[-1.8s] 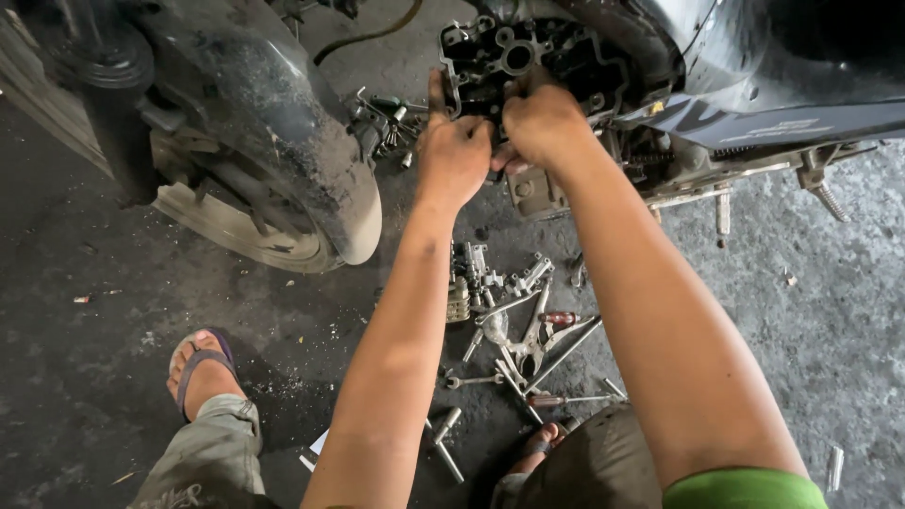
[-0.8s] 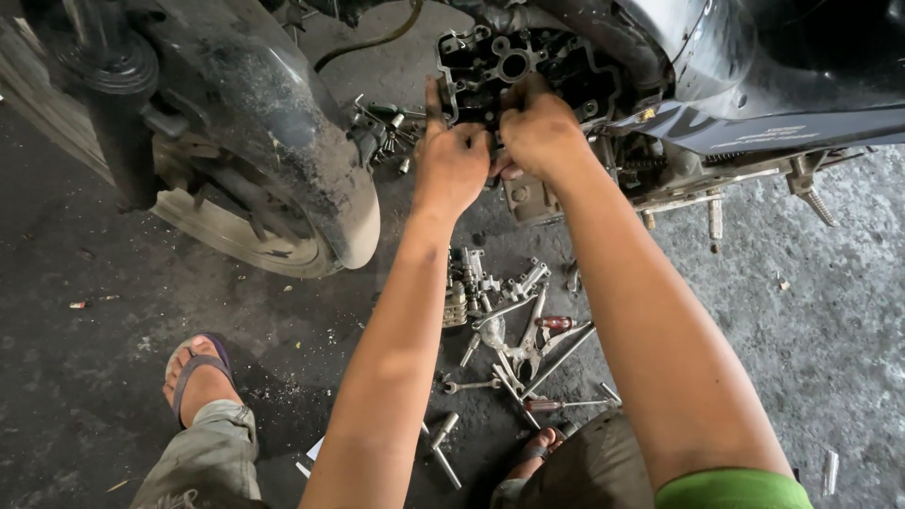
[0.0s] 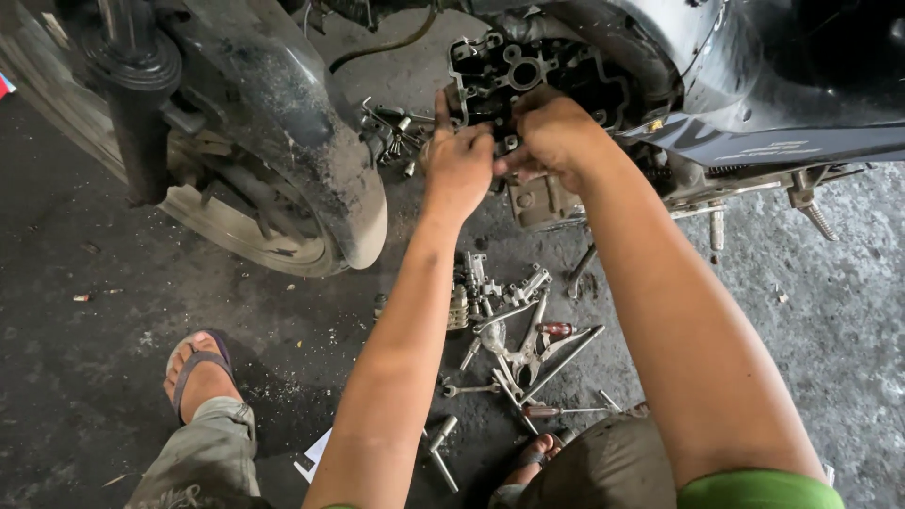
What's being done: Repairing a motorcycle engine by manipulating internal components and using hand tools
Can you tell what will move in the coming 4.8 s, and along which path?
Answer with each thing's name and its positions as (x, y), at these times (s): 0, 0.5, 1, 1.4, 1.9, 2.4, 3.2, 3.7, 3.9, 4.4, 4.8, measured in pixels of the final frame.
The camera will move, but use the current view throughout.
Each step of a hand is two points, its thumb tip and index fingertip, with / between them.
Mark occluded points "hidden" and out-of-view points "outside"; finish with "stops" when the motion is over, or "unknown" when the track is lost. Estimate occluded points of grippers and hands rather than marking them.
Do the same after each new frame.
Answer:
left hand: (483, 131)/(502, 127) (475, 124)/(493, 155) (484, 129)/(490, 119) (520, 111)/(513, 60) (540, 121)/(524, 76) (537, 125)/(526, 94) (533, 117)/(520, 88) (486, 137)/(501, 124) (501, 134)/(516, 116) (509, 140)/(527, 111) (490, 128)/(519, 104)
right hand: (526, 135)/(509, 122) (528, 136)/(514, 111) (530, 129)/(514, 113) (588, 215)/(569, 204) (593, 234)/(583, 222) (587, 212)/(593, 184) (627, 181)/(636, 159) (642, 144)/(719, 96) (643, 142)/(717, 97) stops

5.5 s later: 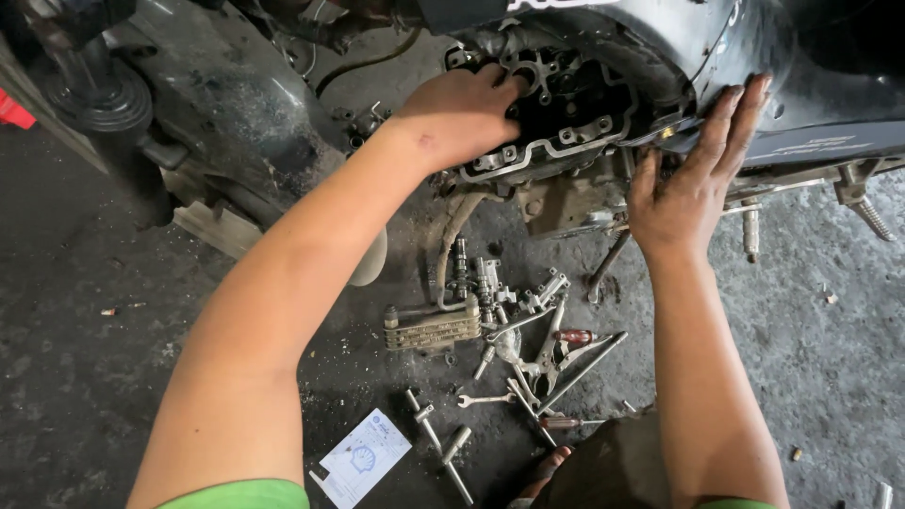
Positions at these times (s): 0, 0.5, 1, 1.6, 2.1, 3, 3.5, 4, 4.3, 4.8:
long thin metal engine bolt: hidden hidden hidden hidden hidden (558, 150) (535, 265) (498, 297) (517, 296) (513, 336)
left hand: (505, 128)/(520, 88) (499, 97)/(470, 116) (459, 86)/(437, 107) (466, 143)/(470, 155) (447, 134)/(449, 153) (528, 170)/(548, 121) (505, 268)/(508, 245) (464, 242)/(466, 245) (478, 301)/(483, 284) (510, 321)/(510, 329)
right hand: (655, 147)/(733, 98) (654, 151)/(733, 100) (652, 148)/(733, 99) (656, 145)/(734, 100) (658, 149)/(734, 97) (666, 155)/(729, 104) (541, 255)/(538, 235) (544, 273)/(540, 263) (552, 288)/(547, 286) (515, 312)/(516, 317)

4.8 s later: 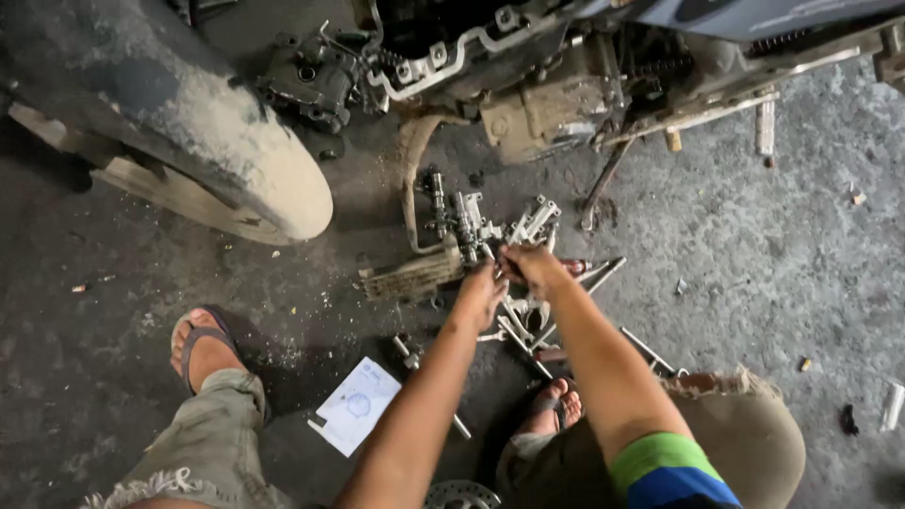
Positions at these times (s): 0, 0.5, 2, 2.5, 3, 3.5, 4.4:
left hand: (496, 256)/(499, 265) (442, 200)/(447, 192) outside outside outside outside outside
right hand: (501, 246)/(503, 251) (517, 240)/(522, 254) outside outside outside outside outside

